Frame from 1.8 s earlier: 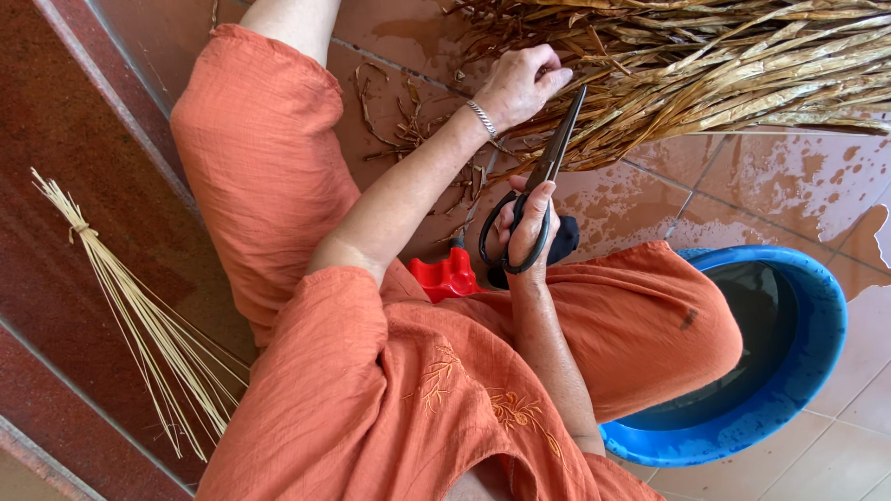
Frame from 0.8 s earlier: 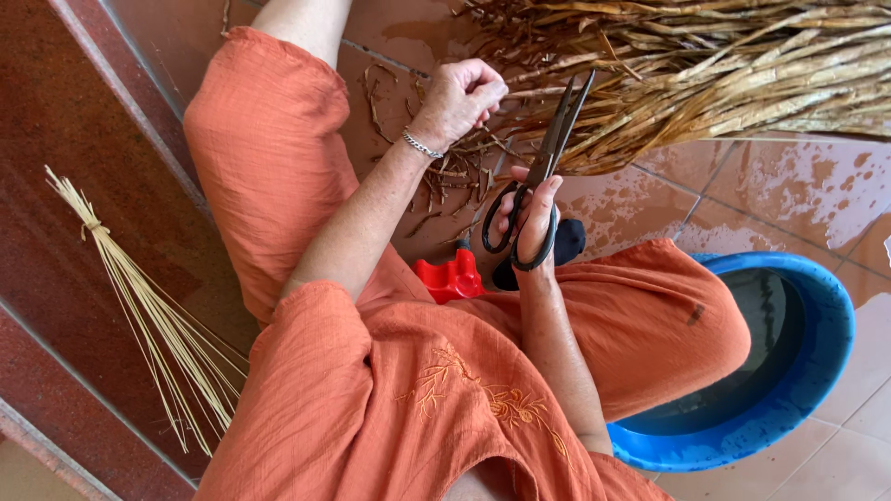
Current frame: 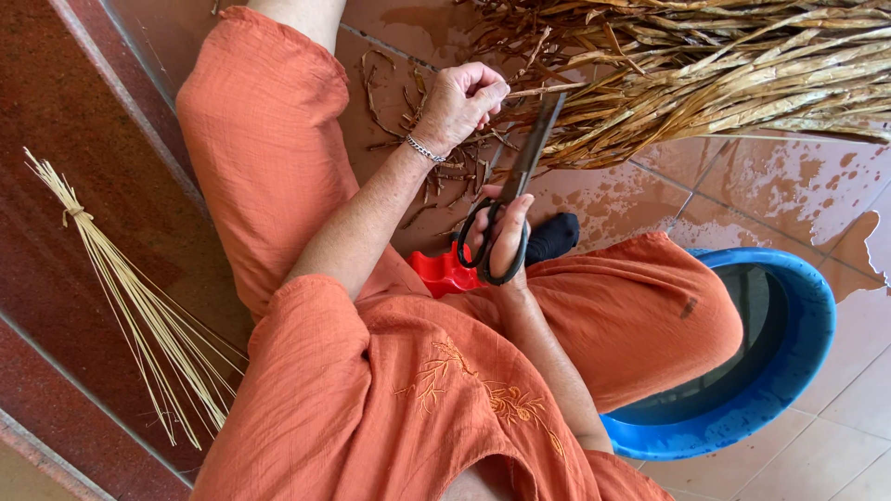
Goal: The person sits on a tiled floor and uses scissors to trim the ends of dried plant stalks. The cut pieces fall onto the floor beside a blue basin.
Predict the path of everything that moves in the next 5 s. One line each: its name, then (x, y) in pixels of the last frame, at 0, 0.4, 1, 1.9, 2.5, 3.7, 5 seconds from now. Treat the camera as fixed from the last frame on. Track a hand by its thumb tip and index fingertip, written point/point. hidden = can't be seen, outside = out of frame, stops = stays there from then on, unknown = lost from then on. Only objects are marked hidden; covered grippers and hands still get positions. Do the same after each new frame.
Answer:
black metal scissors: (515, 186) (528, 163) (528, 185) (503, 185) (508, 185) (529, 182) (537, 170)
left hand: (506, 86)/(504, 91) (510, 107)/(508, 113) (480, 100)/(464, 104) (517, 78)/(519, 80) (506, 81)/(502, 81) (514, 80)/(509, 75) (513, 67)/(517, 74)
right hand: (532, 196)/(487, 189) (558, 162)/(504, 162) (551, 184)/(504, 184) (508, 194)/(480, 191) (521, 188)/(485, 189) (541, 186)/(501, 187) (569, 170)/(512, 169)

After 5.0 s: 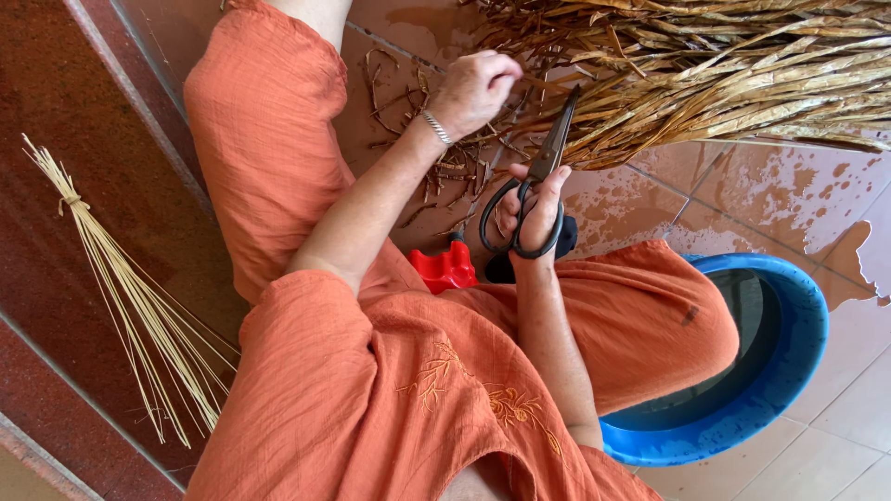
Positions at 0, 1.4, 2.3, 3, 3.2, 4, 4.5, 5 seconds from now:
black metal scissors: (537, 171) (533, 168) (543, 165) (553, 159) (542, 162) (544, 171) (504, 181) (492, 170)
left hand: (515, 70)/(519, 77) (545, 64)/(544, 63) (539, 69)/(534, 88) (528, 77)/(525, 93) (511, 78)/(503, 97) (516, 79)/(516, 76) (491, 92)/(484, 96) (449, 101)/(457, 86)
right hand: (569, 171)/(512, 170) (553, 173)/(508, 175) (570, 171)/(515, 169) (567, 163)/(521, 170) (552, 166)/(514, 174) (561, 178)/(518, 176) (520, 182)/(485, 187) (487, 175)/(473, 185)

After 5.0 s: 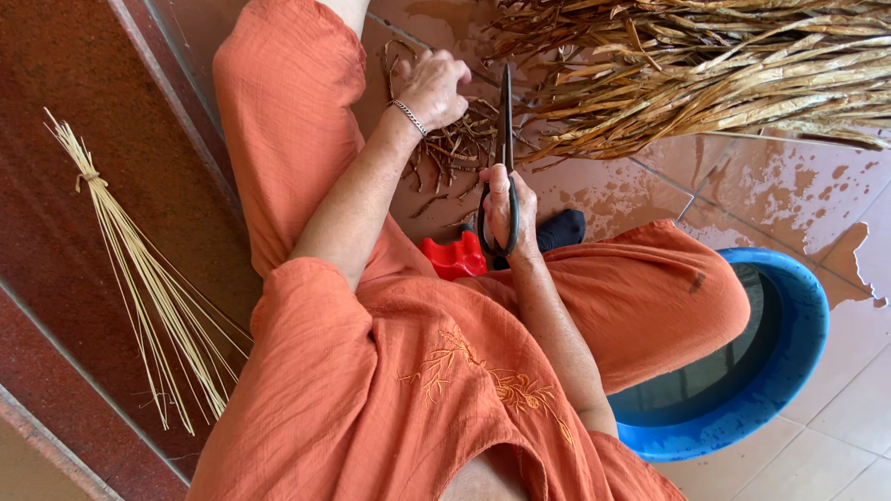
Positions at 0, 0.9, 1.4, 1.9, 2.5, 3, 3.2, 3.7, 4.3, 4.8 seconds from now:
black metal scissors: (504, 161) (697, 135) (668, 182) (652, 213) (653, 191) (647, 153) (644, 158) (665, 119) (589, 152) (589, 144)
left hand: (461, 94)/(470, 79) (507, 90)/(502, 94) (530, 110)/(531, 110) (549, 109)/(555, 104) (535, 100)/(551, 73) (544, 104)/(549, 111) (571, 19)/(570, 7) (552, 32)/(549, 40) (538, 61)/(531, 38) (543, 92)/(530, 75)
right hand: (499, 165)/(484, 176) (673, 144)/(690, 126) (643, 212)/(678, 163) (648, 231)/(662, 198) (639, 206)/(662, 168) (618, 173)/(658, 135) (616, 181)/(656, 142) (663, 133)/(649, 120) (608, 141)/(569, 162) (592, 134)/(563, 166)

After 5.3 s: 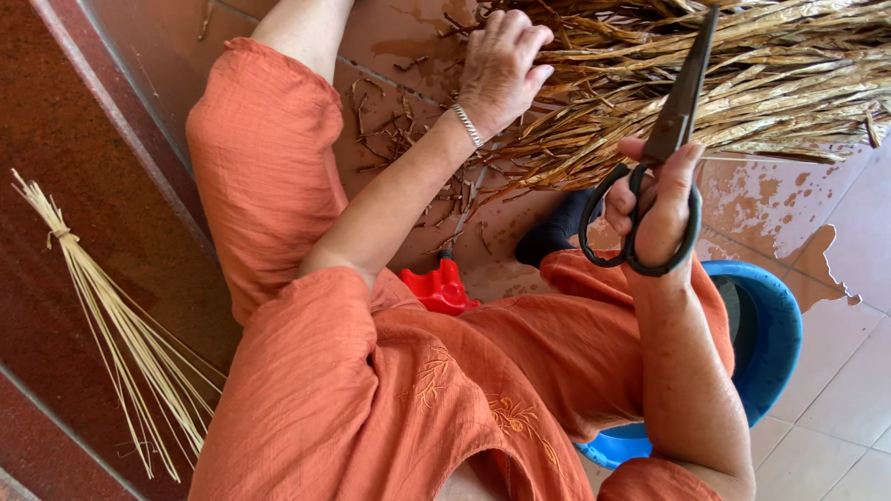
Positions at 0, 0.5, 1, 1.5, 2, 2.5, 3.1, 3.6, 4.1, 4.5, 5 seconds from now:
black metal scissors: (661, 150) (685, 162) (670, 162) (647, 167) (570, 196) (576, 185) (570, 182) (578, 161) (591, 161) (603, 162) (572, 203)
long pale dried stalk: (724, 28) (741, 39) (762, 58) stops
left hand: (551, 65)/(545, 38) (594, 72)/(588, 72) (540, 118)/(540, 122) (549, 29)/(557, 27) (522, 91)/(532, 82) (532, 77)/(523, 78) (537, 83)/(532, 88) (539, 98)/(535, 104) (535, 98)/(534, 103) (487, 90)/(488, 88) (513, 139)/(512, 129)
right hand: (701, 146)/(620, 150) (736, 162)/(643, 155) (715, 163)/(629, 161) (683, 163)/(608, 164) (588, 188)/(543, 203) (597, 180)/(547, 197) (590, 173)/(544, 194) (606, 147)/(550, 169) (617, 149)/(561, 174) (620, 154)/(575, 174) (578, 206)/(567, 220)

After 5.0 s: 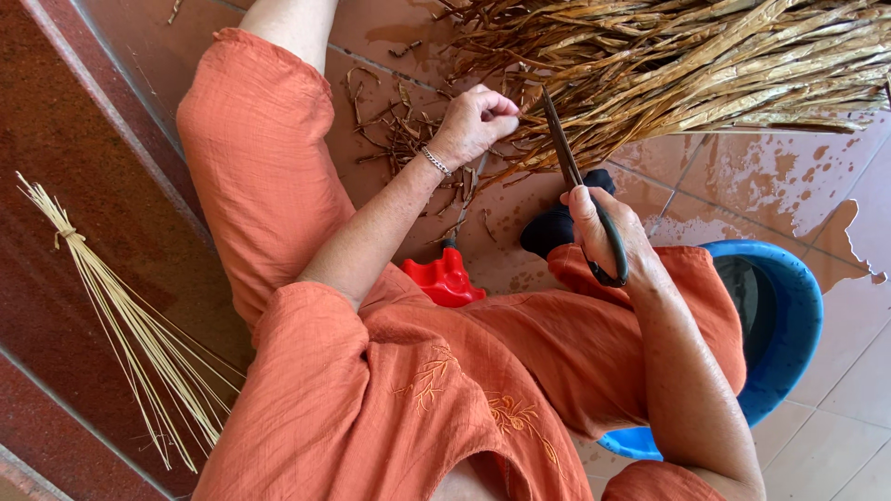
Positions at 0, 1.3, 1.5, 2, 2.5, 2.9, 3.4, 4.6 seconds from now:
black metal scissors: (575, 185) (617, 190) (610, 190) (614, 177) (600, 172) (610, 169) (605, 177) (634, 141)
left hand: (514, 122)/(513, 112) (562, 101)/(559, 103) (575, 96)/(571, 89) (570, 74)/(564, 76) (563, 91)/(566, 82) (551, 130)/(544, 130) (612, 59)/(603, 54) (590, 50)/(591, 31)
right hand: (580, 187)/(571, 204) (634, 169)/(594, 203) (629, 173)/(591, 205) (640, 177)/(591, 190) (633, 155)/(571, 180) (635, 153)/(583, 181) (627, 157)/(578, 190) (653, 123)/(600, 152)

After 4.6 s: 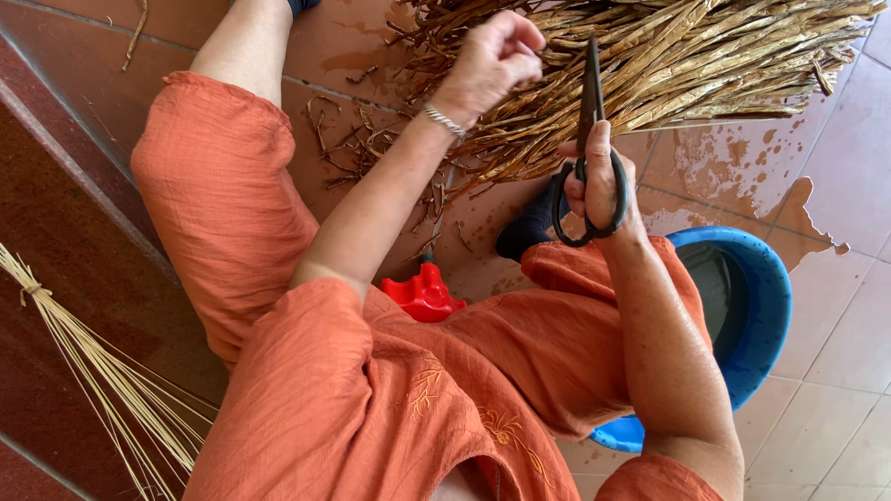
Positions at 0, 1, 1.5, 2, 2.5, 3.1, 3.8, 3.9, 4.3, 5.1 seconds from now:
black metal scissors: (590, 143) (582, 176) (526, 193) (524, 172) (553, 188) (546, 173) (545, 159) (543, 158) (549, 156) (538, 160)
left hand: (540, 61)/(538, 44) (460, 84)/(453, 78) (449, 119)/(454, 104) (451, 141)/(451, 135) (474, 108)/(473, 87) (451, 113)/(462, 112) (474, 105)/(476, 102) (468, 100)/(466, 103) (487, 59)/(483, 63) (489, 107)/(484, 106)
right hand: (605, 125)/(561, 157) (586, 164)/(563, 191) (544, 184)/(517, 207) (529, 161)/(513, 195) (558, 179)/(541, 213) (544, 169)/(536, 197) (540, 166)/(541, 187) (540, 163)/(540, 185) (549, 158)/(545, 182) (541, 158)/(529, 189)

